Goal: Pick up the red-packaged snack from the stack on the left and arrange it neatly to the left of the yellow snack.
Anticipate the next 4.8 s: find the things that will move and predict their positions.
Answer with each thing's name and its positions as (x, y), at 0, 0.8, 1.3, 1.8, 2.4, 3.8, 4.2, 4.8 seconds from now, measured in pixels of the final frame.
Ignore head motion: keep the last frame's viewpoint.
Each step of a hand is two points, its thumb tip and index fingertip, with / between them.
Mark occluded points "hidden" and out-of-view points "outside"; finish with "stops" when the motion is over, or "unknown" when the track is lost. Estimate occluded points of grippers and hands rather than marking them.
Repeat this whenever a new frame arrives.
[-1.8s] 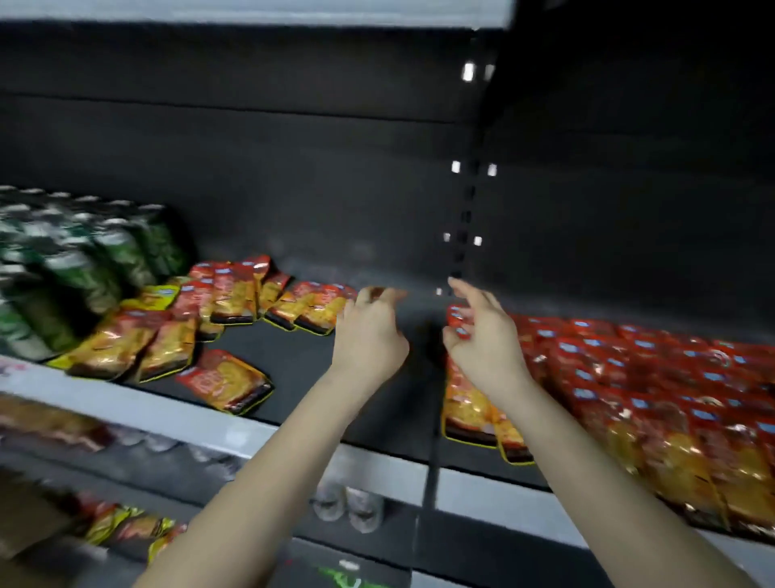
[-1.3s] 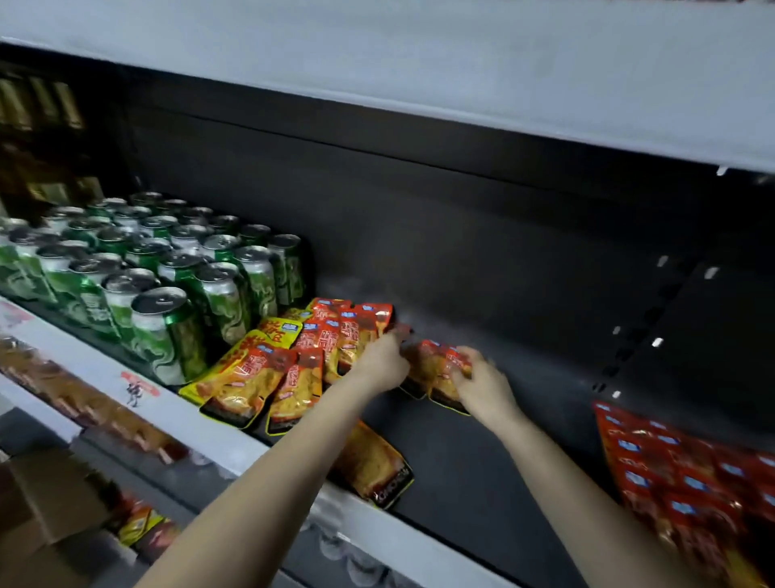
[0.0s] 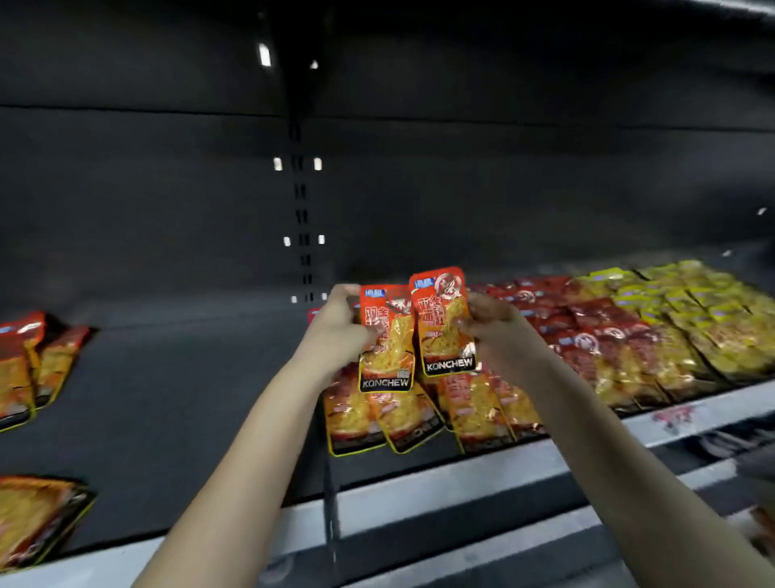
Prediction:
red snack packet: (386, 337) (414, 403) (369, 408) (366, 412) (373, 420) hidden hidden (377, 430)
red snack packet: (442, 321) (462, 387) (428, 395) (417, 403) (418, 404) hidden hidden (435, 415)
red snack packet: hidden hidden hidden hidden hidden outside outside (72, 352)
red snack packet: outside outside outside outside outside (2, 391) (30, 386) (194, 353)
left hand: (379, 332)/(373, 296) (393, 390)/(386, 334) (345, 400)/(341, 345) (341, 402)/(331, 345) (352, 408)/(355, 359) outside outside (44, 302)/(46, 299)
right hand: (454, 330)/(438, 316) (471, 376)/(462, 350) (445, 390)/(438, 333) (451, 420)/(438, 348) (410, 434)/(403, 403) outside/(12, 337) (1, 394)/(37, 327) (200, 346)/(192, 314)

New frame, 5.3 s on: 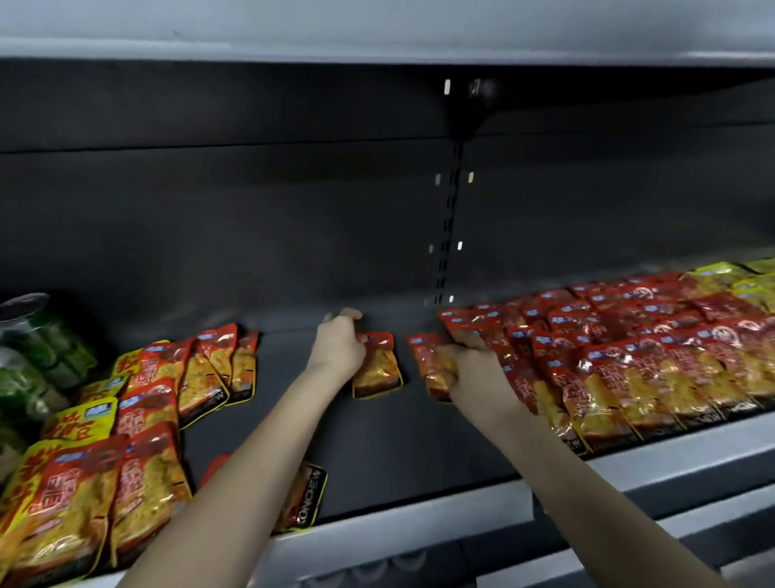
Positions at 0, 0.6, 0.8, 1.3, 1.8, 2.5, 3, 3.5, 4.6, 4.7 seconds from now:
red snack packet: (377, 365) (389, 337) stops
red snack packet: (430, 364) (426, 334) (426, 330) (430, 336) stops
red snack packet: (200, 382) (200, 382) (200, 382) (200, 382) (200, 382) (200, 382) (200, 382) (200, 382) (158, 376) (156, 375)
left hand: (358, 335)/(358, 315) (387, 369)/(396, 328) (389, 370)/(395, 325) (449, 356)/(452, 308) (561, 342)/(553, 306) (592, 352)/(583, 322) (436, 295)/(430, 268) (129, 409)/(101, 367) (150, 389)/(133, 382) (151, 386)/(136, 382)
right hand: (451, 370)/(434, 354) (432, 372)/(413, 343) (430, 364)/(412, 335) (460, 353)/(452, 319) (562, 306)/(560, 284) (594, 331)/(582, 320) (438, 265)/(421, 254) (187, 397)/(177, 363) (197, 383)/(218, 326) (196, 377)/(216, 320)

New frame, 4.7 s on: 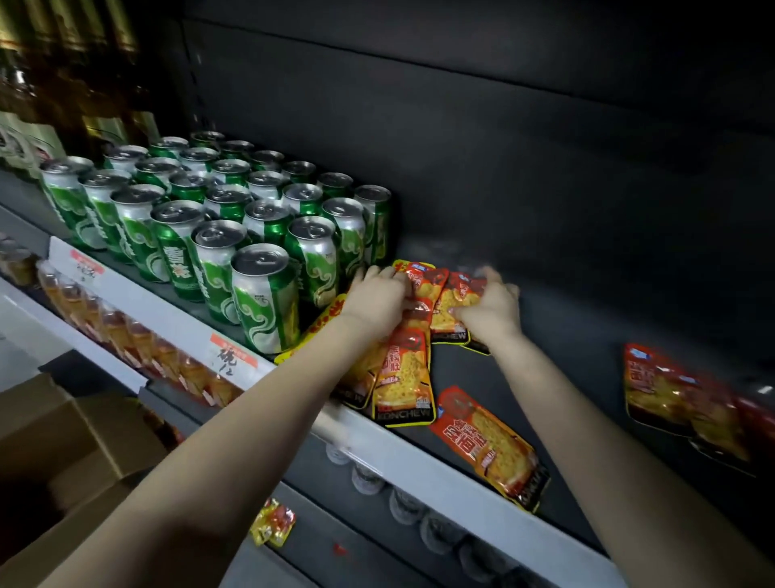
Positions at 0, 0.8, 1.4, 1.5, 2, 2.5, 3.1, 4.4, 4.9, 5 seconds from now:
red snack packet: (421, 291) (633, 354) (662, 420) (665, 422) (667, 390) stops
red snack packet: (455, 308) (685, 371) (720, 453) (726, 452) (740, 424) stops
red snack packet: (421, 292) (421, 292) (421, 292) (421, 292) (421, 292) (418, 297) (448, 272) (733, 467) (754, 470) (759, 472)
red snack packet: hidden (443, 310) (443, 310) (443, 310) (443, 311) (444, 311) (480, 284) (753, 473) (758, 464) (753, 453)
left hand: (416, 298)/(404, 287) (638, 290)/(631, 286) (655, 365)/(649, 356) (662, 367)/(652, 354) (506, 297)/(515, 282) (418, 295)/(397, 278) (455, 238)/(437, 229) (692, 510)/(701, 422) (682, 482)/(702, 410) (675, 458)/(691, 392)
right hand: (449, 310)/(483, 271) (723, 355)/(736, 332) outside/(773, 408) outside/(773, 402) (554, 331)/(546, 309) (447, 301)/(454, 293) (501, 276)/(497, 265) (726, 508)/(719, 443) (708, 474)/(714, 419) (704, 459)/(700, 400)

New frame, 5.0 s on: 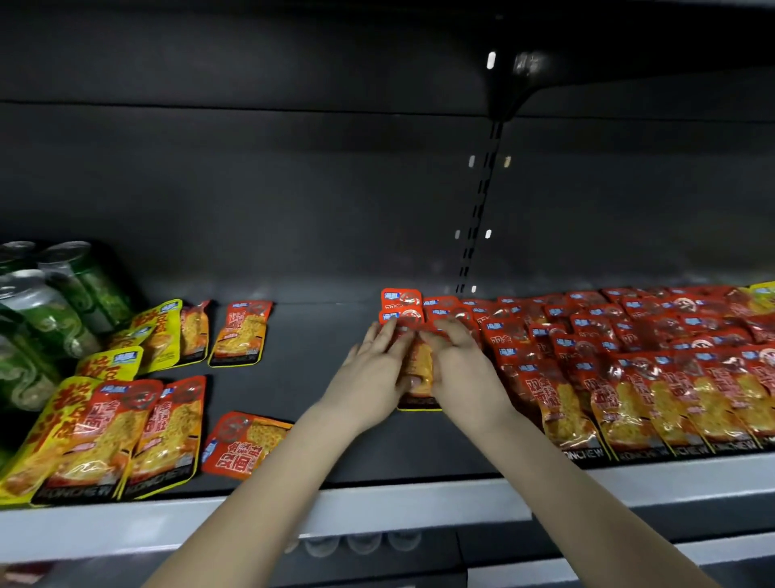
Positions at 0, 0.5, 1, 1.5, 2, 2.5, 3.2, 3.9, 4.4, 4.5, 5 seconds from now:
red snack packet: (414, 366) (402, 343) stops
red snack packet: (99, 439) (99, 439) (85, 423) (219, 342) (424, 376) (425, 376) (379, 397) stops
red snack packet: (167, 434) (167, 434) (168, 433) (301, 343) (482, 387) (466, 390) (479, 383) stops
red snack packet: (251, 446) (251, 446) (251, 446) (251, 446) (251, 446) (251, 446) (250, 462) (247, 411) (343, 348) (353, 346) (360, 348)
red snack packet: (241, 333) (241, 333) (241, 333) (241, 333) (241, 333) (241, 333) (241, 333) (241, 333) (250, 324) (247, 323) (279, 346)
left hand: (417, 372)/(414, 317) (198, 380)/(200, 342) (132, 404)/(104, 355) (240, 310)/(220, 270) (417, 346)/(421, 306) (391, 353)/(411, 323) (228, 446)/(216, 406) (195, 392)/(179, 361) (268, 332)/(246, 313) (266, 325)/(247, 307) (296, 317)/(269, 297)
right hand: (432, 363)/(419, 320) (227, 377)/(216, 358) (167, 404)/(153, 349) (297, 319)/(291, 272) (489, 355)/(488, 315) (478, 366)/(454, 346) (231, 458)/(225, 400) (253, 377)/(236, 361) (355, 328)/(351, 307) (368, 324)/(364, 305) (375, 332)/(377, 311)

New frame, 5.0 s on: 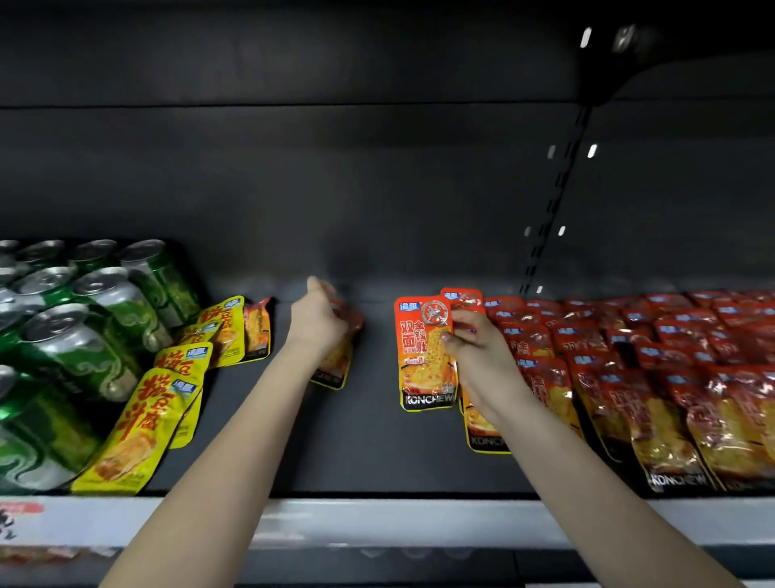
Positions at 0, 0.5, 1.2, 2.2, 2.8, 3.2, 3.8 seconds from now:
red snack packet: (426, 352) (559, 394) (547, 401) (549, 423) hidden hidden (562, 442)
red snack packet: (338, 346) (488, 392) (491, 403) (501, 429) hidden hidden (497, 438)
red snack packet: (257, 330) (257, 330) (257, 330) (257, 330) (257, 330) (261, 328) (393, 289)
left hand: (356, 317)/(328, 295) (470, 345)/(481, 314) (514, 429)/(508, 381) (500, 417)/(503, 390) (189, 349)/(180, 323) (243, 349)/(229, 332) (373, 272)/(360, 255)
right hand: (440, 335)/(442, 313) (580, 373)/(587, 321) (567, 423)/(534, 383) (548, 406)/(527, 392) (264, 317)/(253, 299) (250, 319)/(256, 295) (408, 271)/(402, 245)

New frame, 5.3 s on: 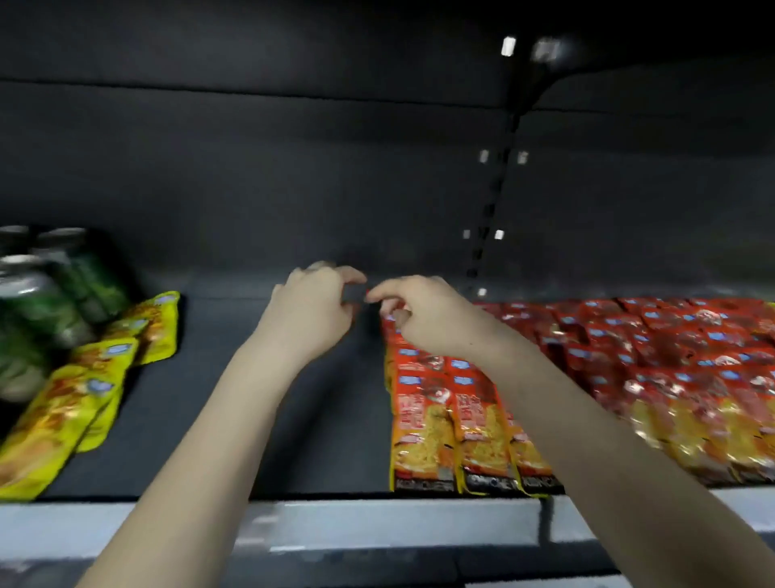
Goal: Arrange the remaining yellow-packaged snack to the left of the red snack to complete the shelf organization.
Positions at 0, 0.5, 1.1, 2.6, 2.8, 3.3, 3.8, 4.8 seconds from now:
yellow snack packet: (46, 434) (84, 404) (106, 389) (309, 322) (309, 329) (292, 328) stops
yellow snack packet: (103, 370) (103, 370) (103, 370) (103, 370) (103, 370) (103, 370) (117, 350) (305, 371)
yellow snack packet: (126, 331) (126, 331) (119, 329) (353, 323) (351, 326) (342, 318) stops
yellow snack packet: (157, 326) (157, 326) (157, 326) (157, 326) (157, 326) (159, 319) (160, 313) (368, 351)
left hand: (351, 299)/(368, 274) (29, 426)/(34, 390) (116, 398)/(40, 365) (321, 305)/(294, 285) (321, 330)/(308, 302) (195, 310)/(203, 282) (103, 365)/(109, 343) (301, 363)/(294, 309)
right hand: (403, 309)/(364, 294) (150, 351)/(145, 329) (119, 356)/(127, 349) (363, 296)/(361, 271) (332, 353)/(341, 313) (237, 298)/(252, 279) (151, 326)/(147, 314) (389, 336)/(375, 332)

